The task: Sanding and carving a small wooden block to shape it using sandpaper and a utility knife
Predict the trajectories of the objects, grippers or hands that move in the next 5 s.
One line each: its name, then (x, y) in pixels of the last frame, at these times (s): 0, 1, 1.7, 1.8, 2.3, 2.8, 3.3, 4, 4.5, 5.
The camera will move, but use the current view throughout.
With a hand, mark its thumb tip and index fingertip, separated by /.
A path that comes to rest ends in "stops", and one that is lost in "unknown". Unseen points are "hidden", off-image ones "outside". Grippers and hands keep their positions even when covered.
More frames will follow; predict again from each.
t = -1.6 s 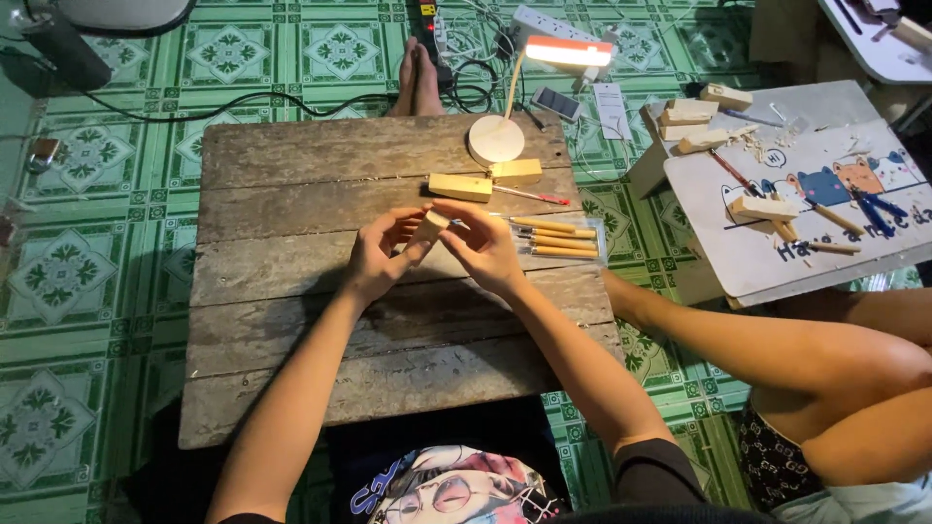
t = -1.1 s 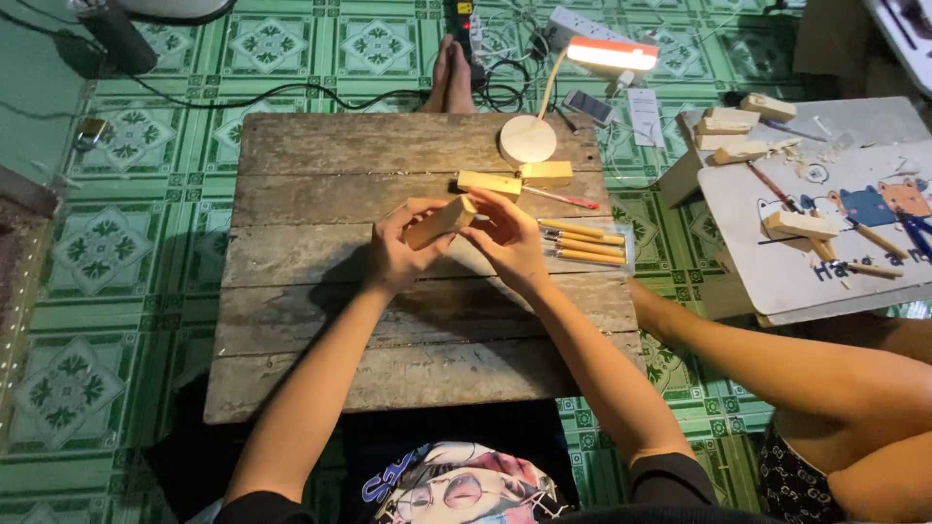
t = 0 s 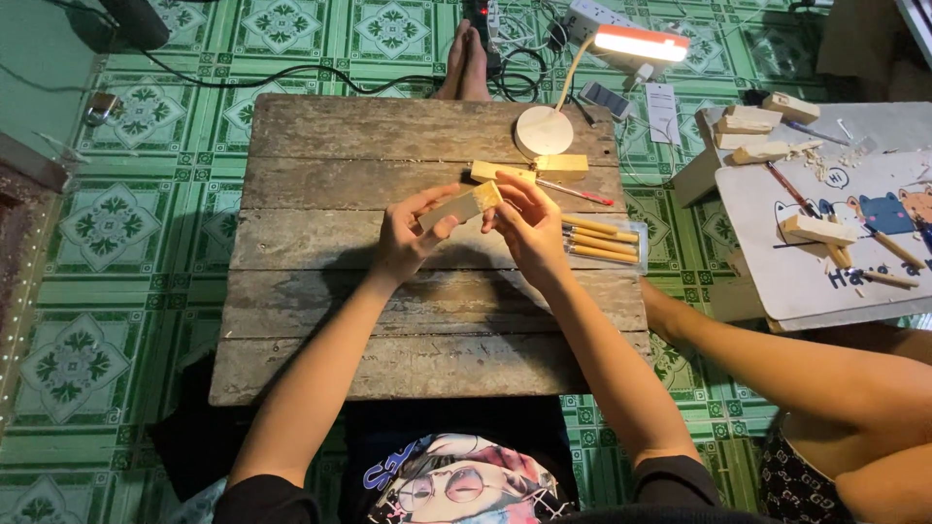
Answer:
small wooden block: (460, 207) (459, 212) (462, 212) (463, 213) (484, 203) (471, 209) (467, 202) (466, 201) (446, 193) (449, 199)
left hand: (456, 217)/(457, 190) (457, 222)/(458, 204) (565, 513)/(544, 511) (590, 508)/(564, 512) (496, 205)/(490, 177) (484, 211)/(474, 211) (482, 219)/(465, 192) (468, 198)/(453, 179) (436, 187)/(437, 174) (441, 195)/(446, 178)
right hand: (498, 204)/(499, 173) (483, 221)/(487, 184) (483, 216)/(488, 184) (483, 217)/(488, 185) (487, 214)/(492, 177) (488, 209)/(496, 168) (479, 213)/(493, 166) (476, 217)/(488, 171) (535, 198)/(530, 193) (561, 222)/(561, 216)

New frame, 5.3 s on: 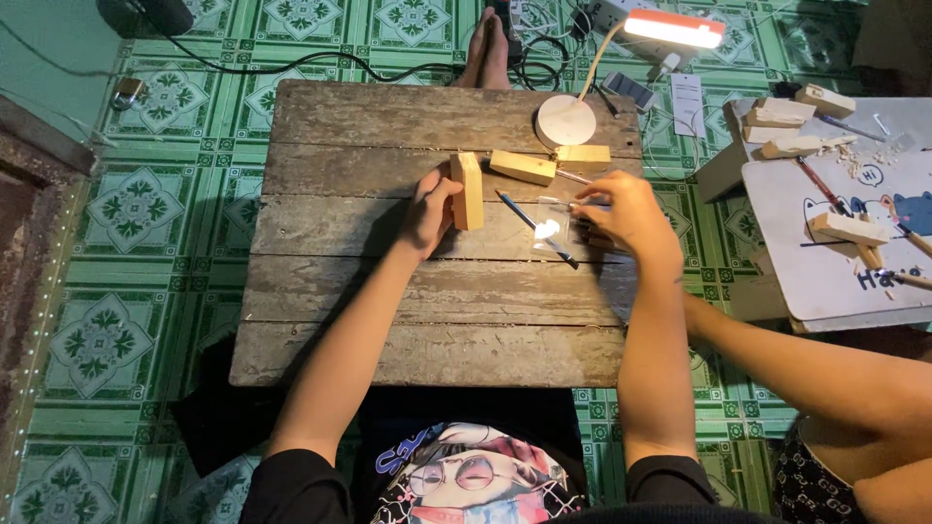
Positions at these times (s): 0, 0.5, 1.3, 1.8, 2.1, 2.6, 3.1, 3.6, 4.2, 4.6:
wooden-handled carving chisel: (617, 236) (617, 236) (575, 210) (525, 206) (497, 204) (504, 205) (503, 208) (504, 208) (594, 199) (594, 186)
left hand: (459, 187)/(463, 168) (457, 188)/(463, 170) (459, 189)/(482, 169) (485, 195)/(484, 171) (491, 190)/(481, 182) (495, 188)/(480, 188) (492, 191)/(482, 182) (497, 193)/(481, 184) (488, 187)/(477, 184) (487, 186)/(473, 188)
right hand: (578, 213)/(577, 202) (595, 236)/(591, 228) (545, 202)/(548, 189) (495, 213)/(480, 189) (492, 212)/(482, 189) (496, 208)/(487, 185) (487, 211)/(477, 190) (493, 207)/(485, 187) (633, 244)/(633, 218) (832, 277)/(869, 245)

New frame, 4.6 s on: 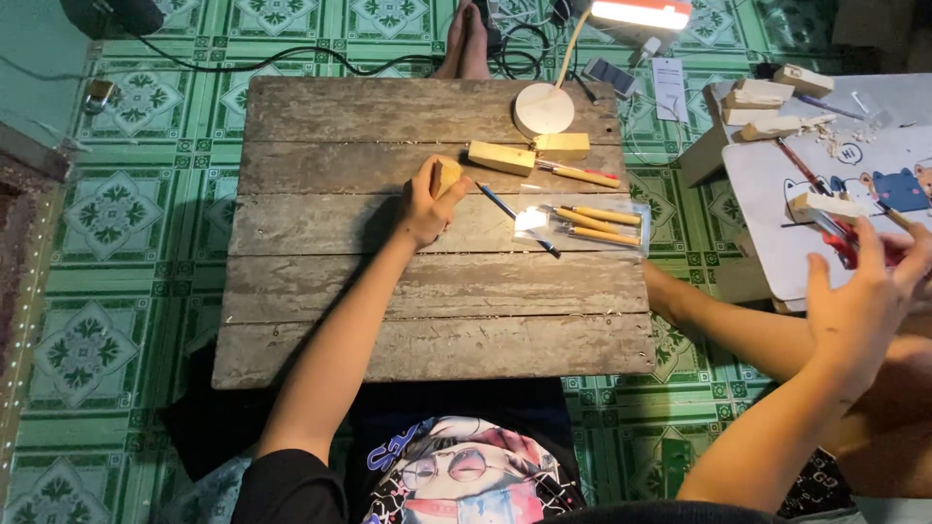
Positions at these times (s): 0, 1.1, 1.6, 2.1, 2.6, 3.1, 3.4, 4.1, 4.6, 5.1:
red utility knife: (862, 245) (496, 178) (483, 201) (485, 202) (488, 200) (487, 199) (485, 197) (485, 194) (480, 205) (482, 201)
left hand: (468, 177)/(454, 180) (457, 187)/(461, 161) (475, 197)/(468, 173) (480, 191)/(472, 179) (478, 187)/(459, 188) (477, 184)/(458, 189) (479, 186)/(460, 193) (475, 184)/(457, 189) (472, 196)/(461, 185) (474, 189)/(460, 183)
right hand: (814, 257)/(850, 223) (498, 186)/(488, 170) (482, 214)/(478, 178) (483, 217)/(477, 181) (486, 212)/(481, 180) (488, 207)/(482, 174) (487, 205)/(484, 173) (484, 203)/(488, 171) (482, 216)/(478, 183) (484, 211)/(479, 180)

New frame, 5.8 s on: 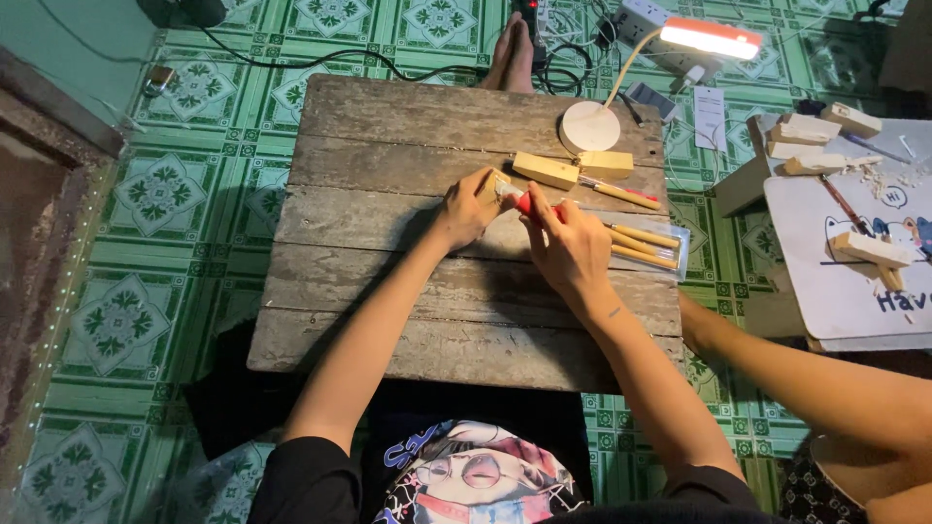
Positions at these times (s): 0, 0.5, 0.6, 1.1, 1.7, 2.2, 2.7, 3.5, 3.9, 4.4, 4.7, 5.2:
red utility knife: (532, 208) (545, 194) (542, 197) (534, 212) (534, 213) (532, 210) (540, 205) (534, 212) (531, 210) (555, 189) (535, 205) (532, 216)
right hand: (527, 218)/(529, 185) (540, 204)/(548, 170) (535, 209)/(544, 173) (528, 225)/(527, 194) (532, 224)/(527, 193) (532, 219)/(526, 189) (538, 217)/(537, 184) (532, 223)/(529, 190) (526, 220)/(528, 187) (546, 201)/(555, 168) (527, 217)/(533, 183) (530, 228)/(526, 198)

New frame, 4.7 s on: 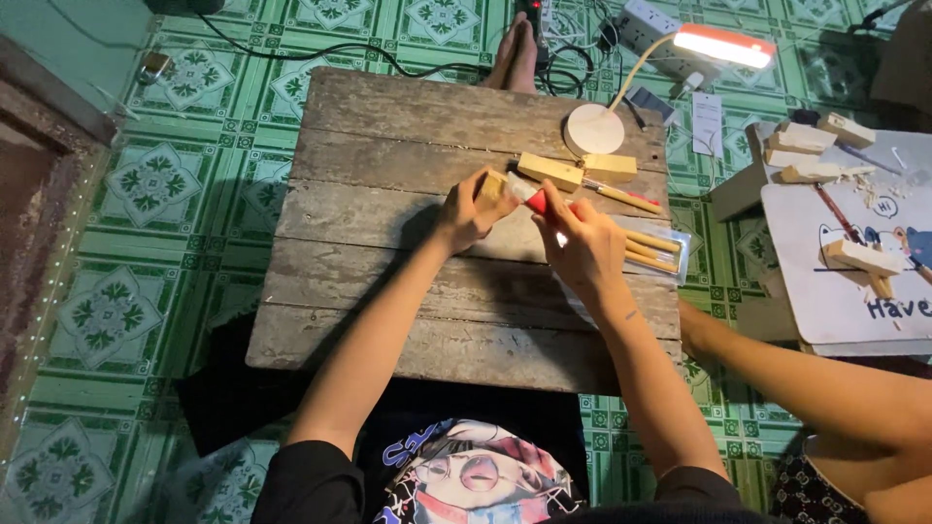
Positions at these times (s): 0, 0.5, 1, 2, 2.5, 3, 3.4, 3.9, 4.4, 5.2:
red utility knife: (542, 205) (538, 216) (536, 210) (562, 201) (550, 205) (546, 211) (550, 208) (545, 215) stops
left hand: (522, 200)/(503, 200) (522, 210)/(507, 200) (527, 198)/(502, 197) (505, 192)/(496, 169) (508, 190)/(504, 164) (512, 198)/(517, 161) (510, 201)/(512, 156) (523, 210)/(523, 164) (528, 210)/(528, 168) (533, 204)/(528, 180)
right hand: (533, 217)/(541, 183) (536, 228)/(534, 198) (535, 222)/(534, 191) (549, 211)/(563, 173) (543, 217)/(549, 177) (538, 226)/(542, 189) (545, 221)/(547, 186) (539, 228)/(538, 193) stops

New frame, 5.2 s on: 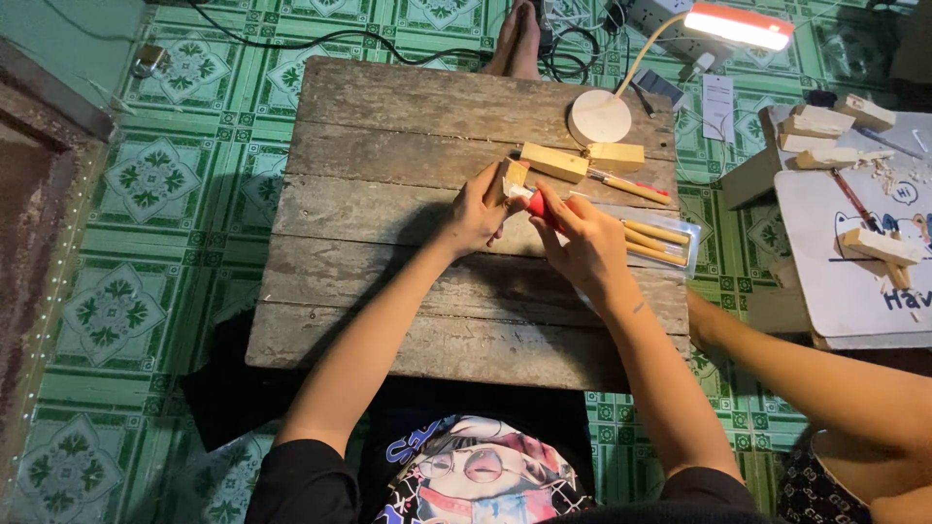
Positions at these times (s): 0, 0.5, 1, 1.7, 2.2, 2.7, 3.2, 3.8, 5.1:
left hand: (533, 196)/(528, 171) (531, 200)/(526, 166) (531, 200)/(528, 167) (530, 195)/(517, 189) (527, 201)/(519, 179) (526, 200)/(516, 186) (531, 190)/(515, 190) (524, 205)/(511, 175) (530, 217)/(516, 166)

